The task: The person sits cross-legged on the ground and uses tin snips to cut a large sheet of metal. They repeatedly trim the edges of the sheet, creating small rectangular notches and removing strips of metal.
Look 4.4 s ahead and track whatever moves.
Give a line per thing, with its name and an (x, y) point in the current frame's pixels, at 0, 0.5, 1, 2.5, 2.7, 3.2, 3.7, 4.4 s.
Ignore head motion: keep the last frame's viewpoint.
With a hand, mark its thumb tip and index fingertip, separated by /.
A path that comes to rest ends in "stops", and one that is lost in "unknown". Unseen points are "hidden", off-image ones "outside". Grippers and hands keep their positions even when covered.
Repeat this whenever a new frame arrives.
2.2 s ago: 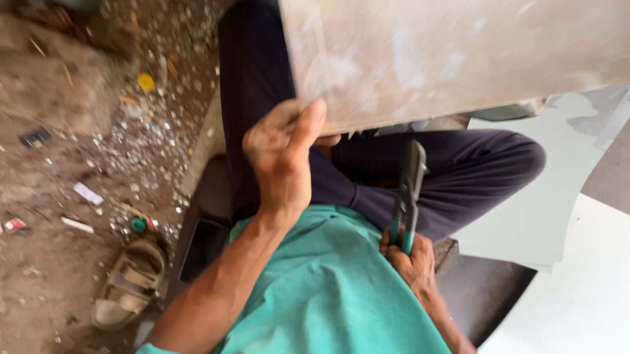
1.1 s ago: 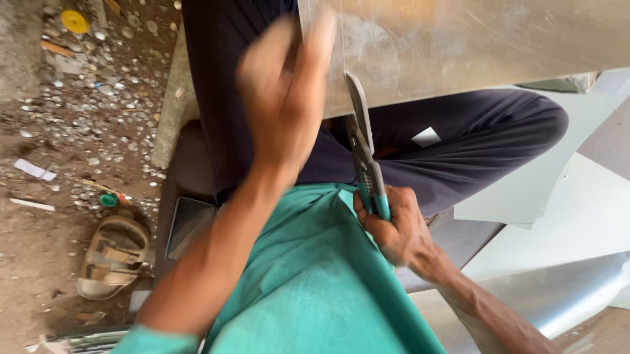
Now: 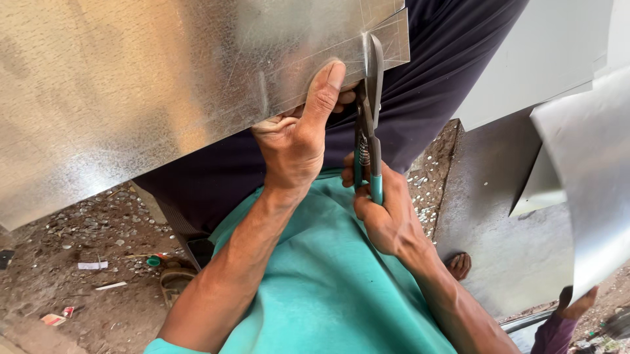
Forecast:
tin snips with teal handles: (369, 126) (390, 132) (372, 146) (277, 154) (352, 153) (366, 128) (376, 124) (368, 148)
large metal sheet: (187, 74) (132, 88) (95, 103) (209, 37) (103, 36) (182, 51) (132, 43) outside
left hand: (338, 80)/(334, 71) (324, 51)/(298, 29) outside (66, 58)/(110, 87) (198, 61)/(219, 83) (341, 69)/(332, 51) (302, 45)/(291, 30) (270, 85)/(267, 81)
right hand: (374, 201)/(355, 168) (400, 183)/(396, 180) (374, 204)/(369, 207) (312, 219)/(308, 211) (361, 220)/(337, 177) (348, 214)/(335, 162) (394, 174)/(397, 167) (375, 200)/(373, 199)

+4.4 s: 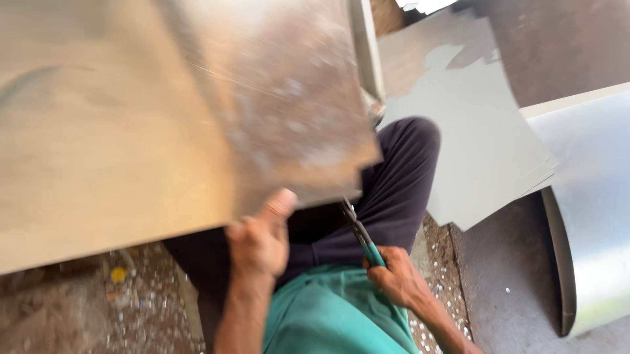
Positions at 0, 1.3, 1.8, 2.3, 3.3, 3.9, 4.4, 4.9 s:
tin snips with teal handles: (360, 234) (331, 216) (283, 250) (239, 238) (310, 222) (342, 196) (342, 194) (357, 188)
large metal sheet: hidden (174, 94) (173, 144) (166, 167) (172, 183) (229, 182) (217, 176) (182, 186)
left hand: (281, 197)/(280, 196) (20, 232)/(25, 221) (149, 242)/(152, 237) (154, 244)/(158, 240) (194, 196)/(206, 201) (309, 169)/(306, 162) (298, 159)/(298, 154) (293, 196)/(295, 183)
right hand: (377, 274)/(376, 275) (354, 273)/(347, 272) (318, 297)/(300, 284) (272, 294)/(248, 271) (339, 268)/(315, 254) (349, 264)/(331, 230) (351, 241)/(346, 239) (367, 240)/(368, 245)

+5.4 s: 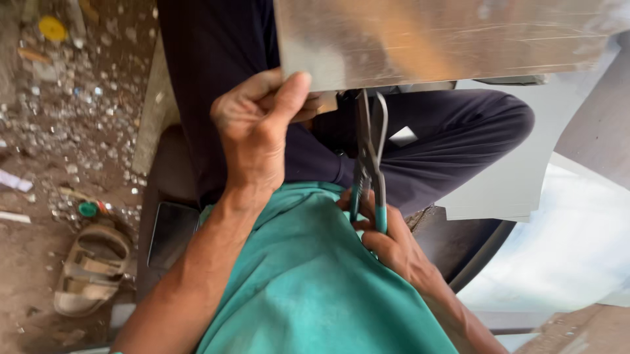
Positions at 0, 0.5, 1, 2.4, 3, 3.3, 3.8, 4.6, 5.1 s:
tin snips with teal handles: (370, 162) (355, 138) (375, 146) (451, 164) (413, 169) (365, 149) (359, 131) (426, 178) (429, 163)
large metal sheet: (443, 37) (427, 38) hidden (368, 14) outside (459, 19) (450, 29) (350, 11) (389, 45)
left hand: (301, 89)/(306, 85) (318, 84)/(319, 82) unknown
right hand: (373, 242)/(346, 203) (356, 219)/(340, 191) (384, 218)/(369, 203) (437, 215)/(435, 211) (394, 221)/(385, 218) (367, 229)/(341, 195) (365, 213)/(342, 183) (403, 235)/(397, 190) (403, 224)/(397, 190)

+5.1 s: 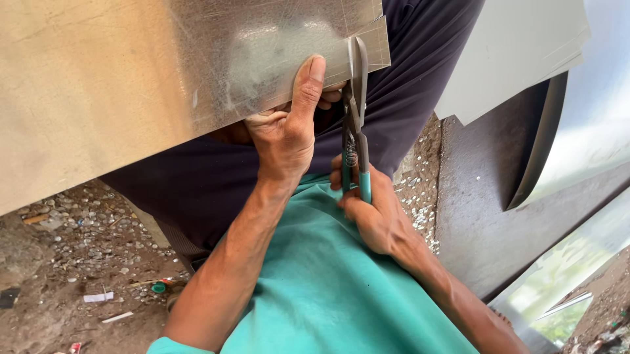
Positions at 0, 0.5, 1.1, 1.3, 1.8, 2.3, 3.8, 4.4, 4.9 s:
tin snips with teal handles: (355, 123) (377, 127) (331, 153) (295, 169) (271, 154) (334, 155) (399, 142) (379, 134) (374, 129)
large metal sheet: (182, 69) (105, 70) (114, 93) (176, 52) (145, 76) (170, 53) outside hidden outside
left hand: (319, 75)/(319, 69) (327, 52)/(296, 35) outside (168, 151)/(174, 145) (187, 155)/(190, 150) (151, 54)/(199, 107) (364, 76)/(354, 58) outside unknown
right hand: (357, 205)/(341, 168) (391, 177)/(393, 168) (355, 211)/(345, 207) (331, 239)/(300, 212) (310, 224)/(292, 209) (362, 220)/(328, 185) (403, 181)/(397, 175) (383, 187)/(377, 184) (378, 183)/(376, 180)

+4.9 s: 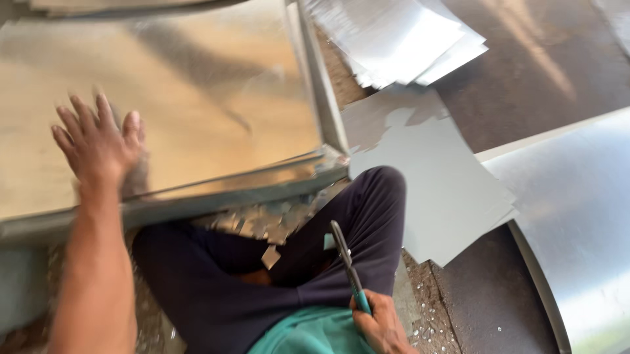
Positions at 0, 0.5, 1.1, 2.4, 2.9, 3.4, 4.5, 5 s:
tin snips with teal handles: (348, 267) (315, 269) (237, 282) (317, 256) (319, 251) (342, 244) (254, 282) (285, 275)
large metal sheet: (162, 108) outside hidden hidden hidden hidden hidden hidden
large metal sheet: hidden (175, 167) (179, 205) (204, 235) (206, 235) (179, 239) (215, 217) (211, 223)
left hand: (171, 107)/(130, 78) (66, 257)/(75, 281) (157, 279)/(163, 275) (274, 223)/(272, 219) (274, 222)/(272, 218) (263, 229)/(264, 223) (195, 280)/(197, 279) (163, 233)/(186, 243)
right hand: (362, 312)/(360, 310) (332, 310)/(329, 311) (265, 335)/(244, 314) (322, 320)/(310, 291) (324, 303)/(318, 298) (342, 295)/(341, 297) (276, 332)/(268, 326) (311, 318)/(297, 309)

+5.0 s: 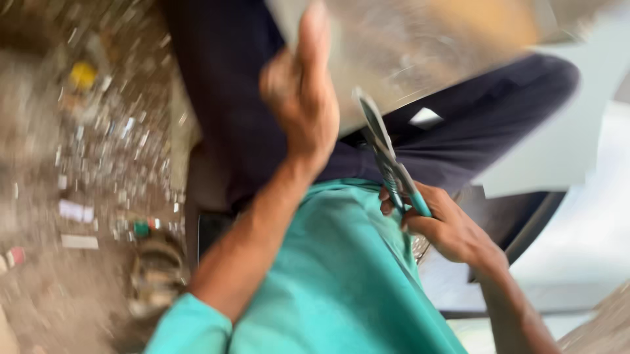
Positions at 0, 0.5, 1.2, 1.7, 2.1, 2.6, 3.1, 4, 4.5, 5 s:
tin snips with teal handles: (388, 157) (435, 141) (446, 144) (435, 156) (350, 153) (342, 133) (357, 134) (434, 144) (451, 162) (420, 167)
large metal sheet: (413, 44) (338, 44) (318, 29) (290, 14) (391, 13) (393, 22) (374, 32) (346, 45) (331, 37) (323, 39)
left hand: (321, 5)/(331, 47) (455, 85)/(453, 74) (466, 69)/(451, 55) (71, 11)/outside (269, 74)/(276, 70) (281, 100)/(280, 94) unknown
right hand: (403, 222)/(382, 200) (409, 210)/(402, 169) (441, 194)/(438, 194) (417, 210)/(410, 209) (374, 235)/(340, 197) (367, 216)/(340, 186) (386, 209)/(369, 197) (413, 209)/(401, 191) (441, 210)/(439, 206) (409, 219)/(400, 215)

